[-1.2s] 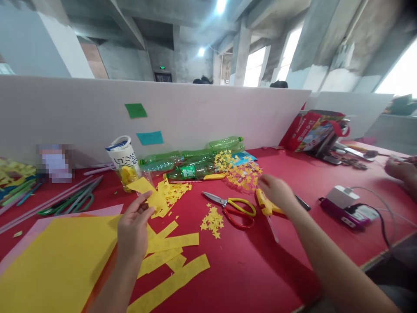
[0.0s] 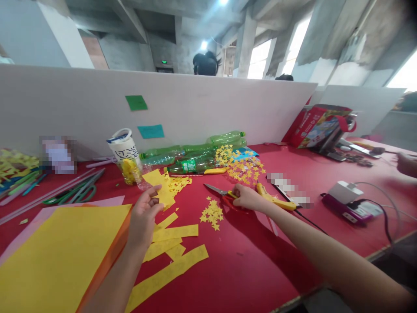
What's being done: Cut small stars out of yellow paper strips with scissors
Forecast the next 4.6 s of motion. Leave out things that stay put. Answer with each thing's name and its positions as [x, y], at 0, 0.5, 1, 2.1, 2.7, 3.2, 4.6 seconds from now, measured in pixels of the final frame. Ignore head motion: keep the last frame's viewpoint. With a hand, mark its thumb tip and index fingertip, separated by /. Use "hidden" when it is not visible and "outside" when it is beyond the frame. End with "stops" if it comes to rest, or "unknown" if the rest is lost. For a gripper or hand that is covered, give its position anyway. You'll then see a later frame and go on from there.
red and yellow handled scissors: [229, 197] [230, 180] [216, 222] [208, 223] [212, 224] [211, 225] [210, 229]
yellow paper strip: [160, 186] [166, 189] [155, 185] [154, 187] [164, 189] [160, 189] [154, 192]
left hand: [165, 202]/[162, 186] [171, 203]/[169, 186] [165, 199]/[158, 183] [165, 199]/[158, 183] [173, 202]/[168, 185] [174, 204]/[167, 187] [176, 204]/[166, 193]
right hand: [236, 202]/[234, 195] [224, 191]/[226, 193] [211, 231]/[222, 238] [201, 230]/[210, 243] [205, 230]/[213, 245] [205, 230]/[211, 245] [203, 232]/[211, 249]

